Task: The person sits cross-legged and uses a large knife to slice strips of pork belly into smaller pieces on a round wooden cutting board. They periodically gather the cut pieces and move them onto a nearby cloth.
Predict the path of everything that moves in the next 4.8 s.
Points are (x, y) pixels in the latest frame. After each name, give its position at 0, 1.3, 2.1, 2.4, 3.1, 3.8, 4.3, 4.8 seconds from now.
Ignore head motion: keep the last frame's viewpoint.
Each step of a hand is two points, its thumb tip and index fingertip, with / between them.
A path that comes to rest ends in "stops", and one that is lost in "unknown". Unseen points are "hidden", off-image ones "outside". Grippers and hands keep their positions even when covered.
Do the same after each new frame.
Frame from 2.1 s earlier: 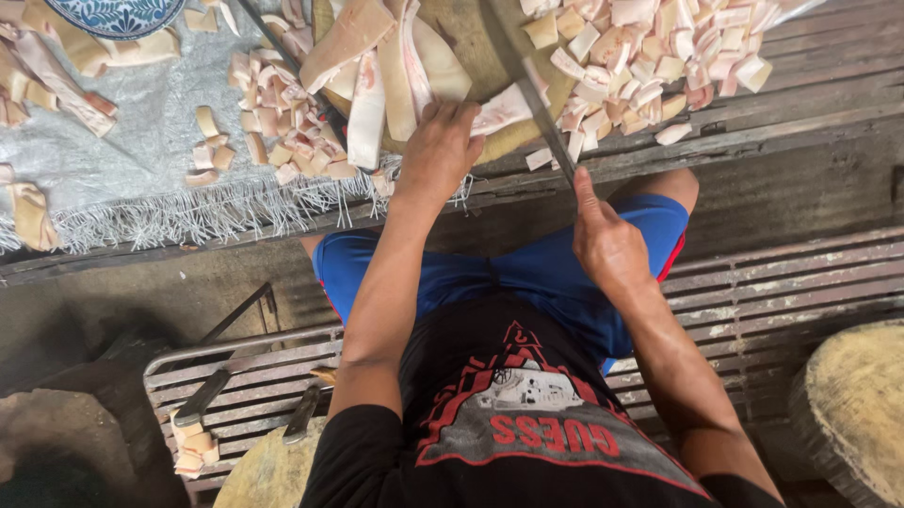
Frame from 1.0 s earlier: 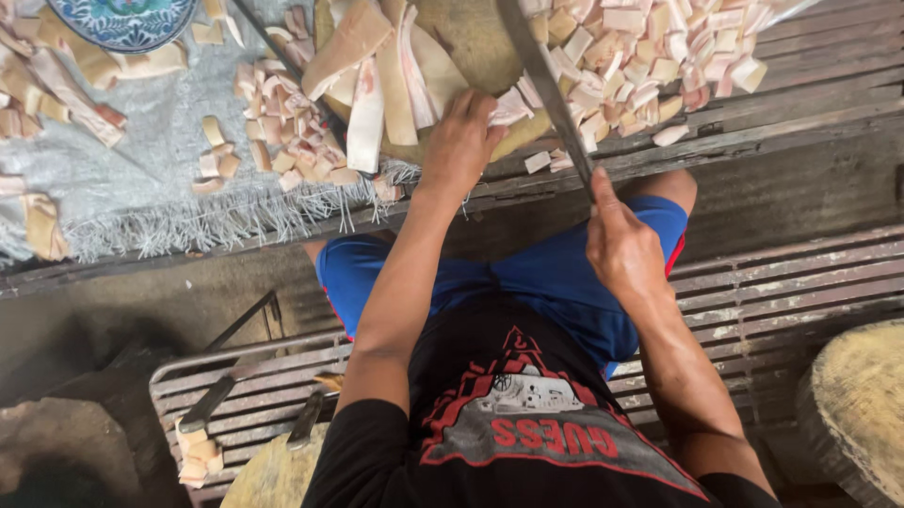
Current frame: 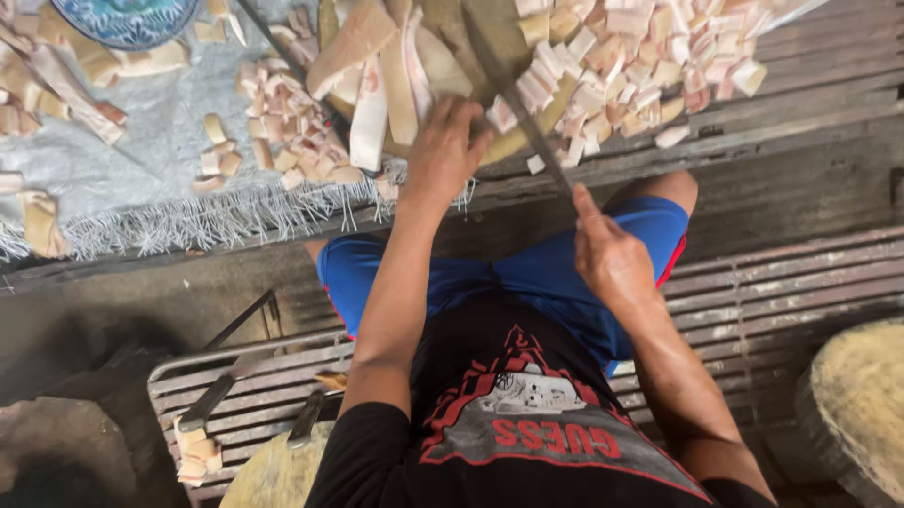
large knife: (520, 110) (616, 54) (599, 101) (535, 100) (621, 108) (528, 106) (528, 105) (522, 112)
narrow tan pork strip: (400, 87) (391, 68) (497, 119) stops
narrow pink pork strip: (420, 71) (420, 71) (420, 71) (420, 71) (420, 71) (420, 71) (420, 71) (402, 62)
left hand: (486, 135)/(476, 110) (386, 92)/(376, 55) (479, 133)/(476, 109) (456, 160)/(459, 122) (477, 140)/(477, 106) (486, 138)/(482, 101) (499, 133)/(496, 98) (447, 118)/(402, 73)
right hand: (579, 227)/(580, 186) (643, 124)/(647, 75) (621, 192)/(634, 147) (591, 208)/(593, 163) (624, 212)/(645, 173) (586, 219)/(586, 174) (587, 223)/(589, 178) (575, 229)/(579, 188)

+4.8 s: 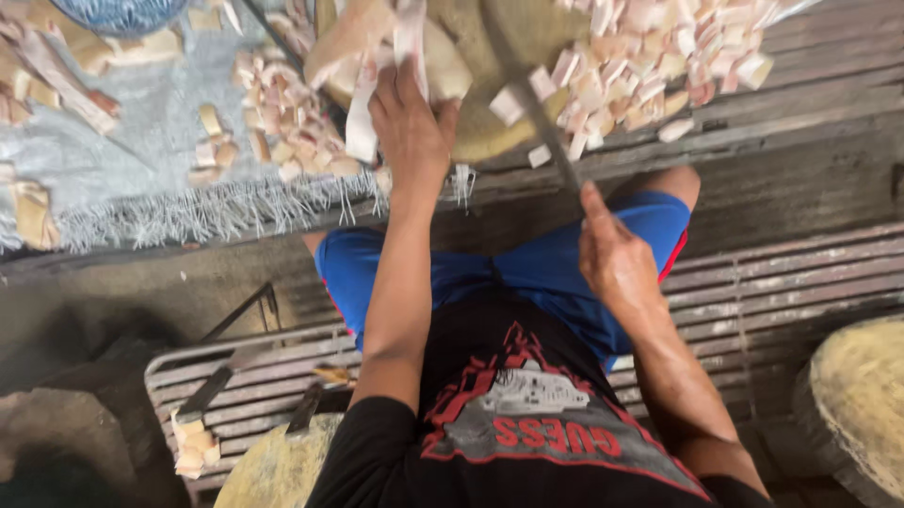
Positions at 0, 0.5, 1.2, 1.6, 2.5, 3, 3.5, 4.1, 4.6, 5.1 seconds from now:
large knife: (531, 102) (557, 98) (628, 95) (547, 94) (557, 93) (558, 95) (551, 103) (568, 83) (591, 77) (587, 91)
narrow pink pork strip: (410, 45) (418, 61) (499, 98) (498, 108) (503, 110) (501, 108) (495, 112) hidden hidden hidden
wide cream pork strip: (446, 62) (446, 62) (446, 62) (446, 62) (446, 62) (446, 62) (446, 62) (434, 51) (400, 32) (507, 119)
left hand: (453, 106)/(407, 58) (424, 71)/(428, 57) (480, 141)/(471, 93) (462, 135)/(462, 103) (488, 132)/(487, 105) (493, 122)/(488, 101) (456, 75)/(411, 52) (449, 52)/(406, 30) (398, 25)/outside (465, 153)/(462, 98)
right hand: (582, 224)/(588, 182) (603, 212)/(612, 170) (640, 195)/(661, 150) (603, 205)/(612, 160) (602, 210)/(610, 166) (600, 224)/(609, 181) (598, 232)/(608, 188) (616, 199)/(623, 157) (618, 176)/(629, 132) (612, 203)/(627, 155)

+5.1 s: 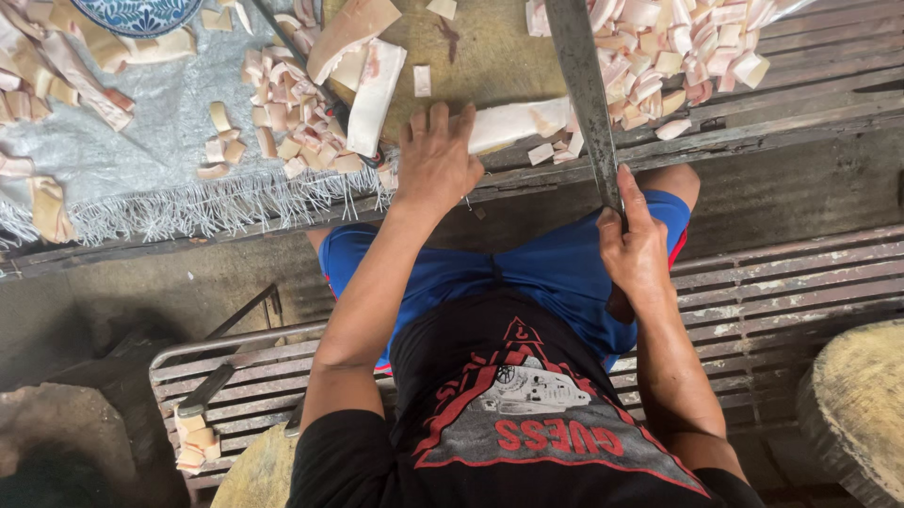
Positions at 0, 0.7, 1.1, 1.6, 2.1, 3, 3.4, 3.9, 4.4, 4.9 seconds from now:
large knife: (589, 102) (557, 123) (682, 111) (684, 112) (645, 113) (628, 114) (550, 98) (509, 110) (505, 123) (494, 121)
wide cream pork strip: (511, 124) (499, 125) (500, 123) (501, 123) (500, 122) (496, 121) (484, 134) (485, 130) (493, 132) (489, 127)
left hand: (468, 159)/(466, 106) (469, 167)/(453, 124) (475, 161)/(466, 119) (483, 155)/(475, 117) (484, 151)/(477, 115) (498, 143)/(481, 111) (476, 163)/(467, 127) (472, 166)/(476, 141) (491, 159)/(487, 136) (496, 166)/(487, 143)
right hand: (612, 211)/(628, 164) (596, 225)/(597, 176) (655, 220)/(685, 177) (649, 216)/(670, 177) (626, 219)/(662, 188) (626, 226)/(655, 189) (603, 224)/(614, 179) (571, 229)/(572, 189) (573, 233)/(571, 192) (562, 243)/(560, 200)

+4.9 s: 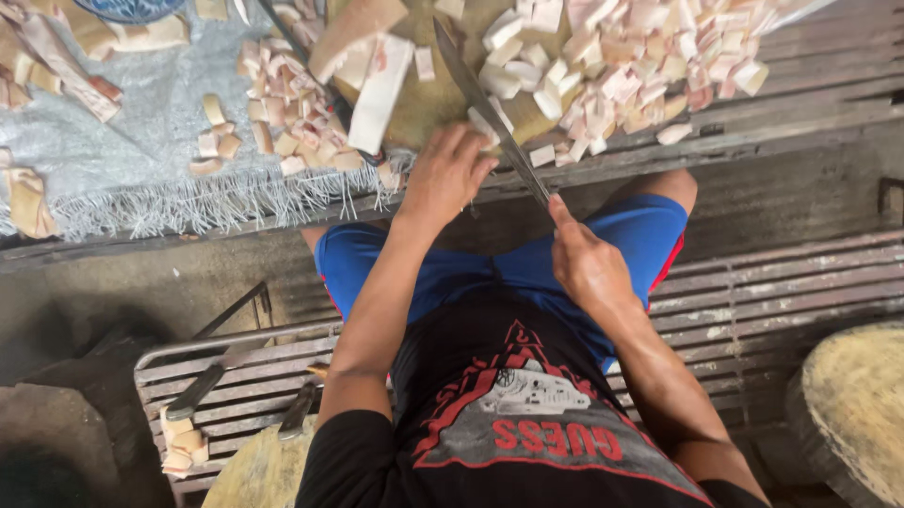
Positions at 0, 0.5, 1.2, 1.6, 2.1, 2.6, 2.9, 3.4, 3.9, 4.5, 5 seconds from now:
large knife: (492, 116) (508, 129) (544, 115) (626, 46) (653, 96) (631, 105) (552, 94) (574, 97) (573, 94) (498, 125) (559, 70)
thick white pork strip: (380, 95) (385, 82) (462, 79) (517, 122) (508, 128) (504, 123) (501, 120) (504, 113) (510, 113) hidden hidden
left hand: (494, 162)/(485, 139) (403, 121)/(349, 87) (447, 112)/(447, 78) (499, 133)/(503, 108) (472, 170)/(460, 131) (480, 154)/(466, 120) (484, 149)/(471, 116) (496, 137)/(484, 105) (509, 133)/(493, 109) (396, 93)/(381, 55) (365, 41)/outside
right hand: (559, 239)/(558, 196) (596, 230)/(592, 192) (606, 202)/(603, 166) (644, 103)/(653, 50) (647, 207)/(673, 166) (637, 222)/(657, 181) (593, 216)/(603, 173) (608, 223)/(621, 181) (605, 227)/(621, 189) (573, 244)/(572, 205) (596, 167)/(600, 120)

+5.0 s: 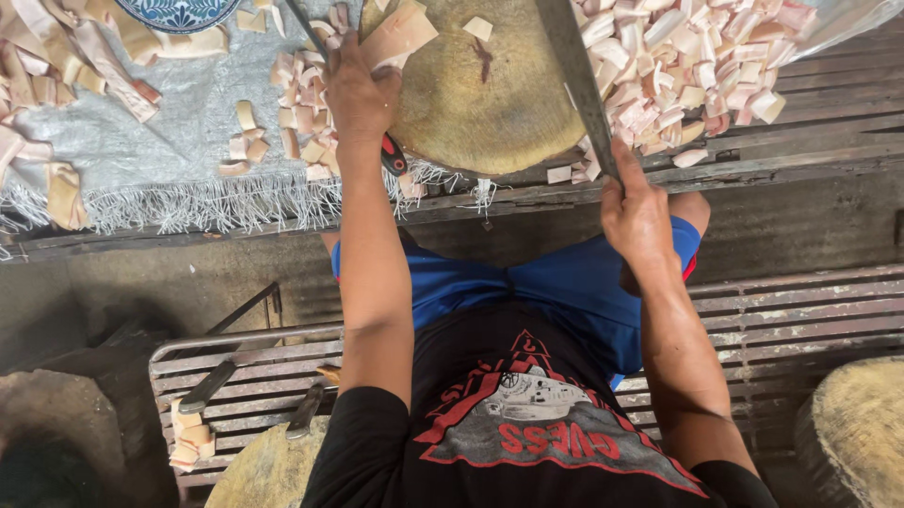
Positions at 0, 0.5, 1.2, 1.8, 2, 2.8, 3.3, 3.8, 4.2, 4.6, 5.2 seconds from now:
large knife: (582, 85) (601, 104) (591, 107) (645, 114) (530, 109) (592, 110) (526, 131) (502, 126) (504, 139) (555, 104) (638, 109)
broad tan pork strip: (394, 38) (517, 120) (512, 130) (518, 128) (520, 128) (512, 135) (506, 136) (494, 140) hidden hidden hidden
thin cream pork strip: (402, 57) (402, 57) (402, 57) (402, 57) (402, 57) (402, 57) (402, 57) (402, 57) (399, 34) (436, 62) (518, 134)
left hand: (394, 47)/outside (513, 119)/(516, 115) (486, 164)/(477, 131) (495, 159)/(488, 130) (494, 157)/(487, 127) (489, 154)/(487, 128) (495, 153)/(489, 132) (493, 157)/(480, 131) (391, 68)/(355, 38) (439, 87)/(438, 68) (468, 155)/(485, 129)
right hand: (613, 181)/(620, 136) (610, 210)/(628, 165) (614, 225)/(635, 186) (638, 227)/(665, 186) (585, 229)/(592, 184) (601, 229)/(614, 192) (579, 240)/(587, 197) (566, 243)/(566, 200) (580, 252)/(580, 209) (605, 215)/(610, 171) (629, 216)/(654, 182)

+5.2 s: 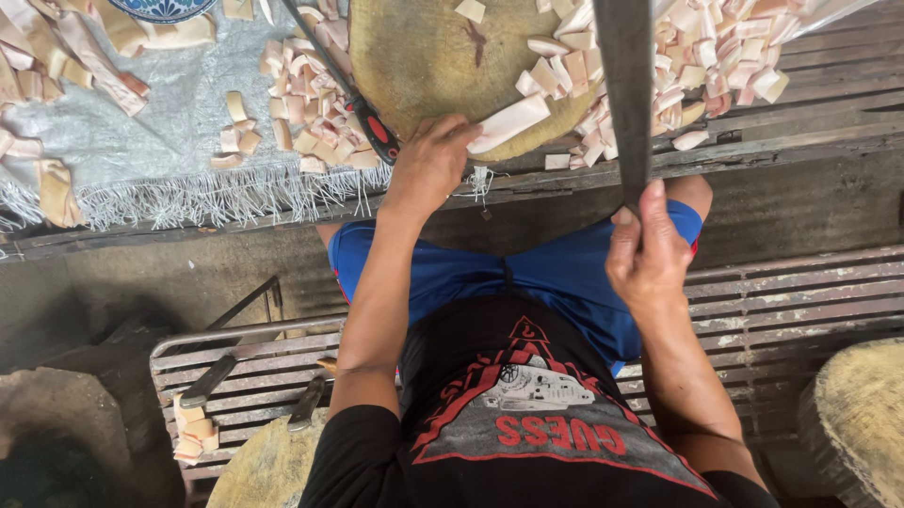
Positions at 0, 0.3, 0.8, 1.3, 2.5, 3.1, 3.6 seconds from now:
large knife: (629, 99) (565, 97) (590, 100) (592, 105) (519, 59) (525, 119) hidden
thin cream pork strip: (507, 124) (502, 127) (497, 132) (494, 139) hidden hidden hidden
left hand: (461, 150)/(477, 124) (453, 152)/(477, 134) (455, 153)/(473, 138) (461, 150)/(476, 139) (483, 108)/(478, 86) (227, 103)/(194, 90) (113, 65)/(99, 87)
right hand: (622, 208)/(646, 173) (607, 223)/(616, 182) (612, 226)/(628, 182) (607, 229)/(626, 191) (569, 124)/(571, 83) (258, 90)/(242, 45) (119, 99)/(74, 40)

